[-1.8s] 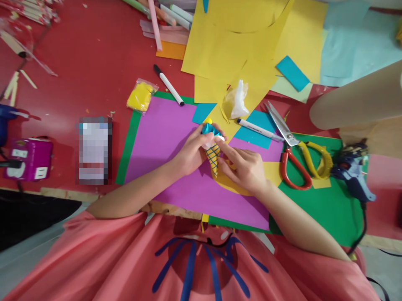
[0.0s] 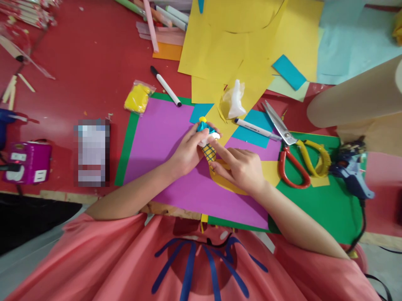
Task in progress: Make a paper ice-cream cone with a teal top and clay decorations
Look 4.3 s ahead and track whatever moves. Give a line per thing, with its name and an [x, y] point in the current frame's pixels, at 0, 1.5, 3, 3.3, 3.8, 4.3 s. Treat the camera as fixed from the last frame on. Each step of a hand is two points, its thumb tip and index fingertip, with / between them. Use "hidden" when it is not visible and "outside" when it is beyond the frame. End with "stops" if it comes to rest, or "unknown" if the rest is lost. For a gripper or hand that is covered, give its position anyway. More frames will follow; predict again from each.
paper ice-cream cone with teal top: [208, 143] [218, 150] stops
left hand: [211, 128]/[212, 127] [221, 142]/[220, 132] [216, 138]/[217, 132] [217, 141]/[218, 127] [218, 145]/[221, 133] [218, 141]/[221, 133]
right hand: [211, 161]/[209, 141] [219, 146]/[222, 161] [223, 144]/[212, 165] [220, 147]/[224, 169] stops

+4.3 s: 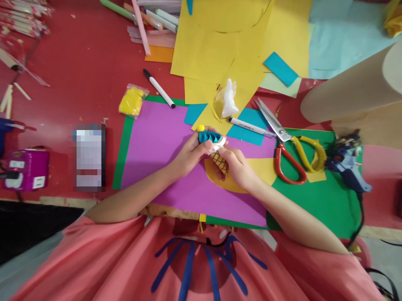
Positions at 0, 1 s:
left hand: [211, 141]/[215, 133] [207, 149]/[213, 128]
right hand: [217, 146]/[217, 170] [211, 148]/[210, 164]

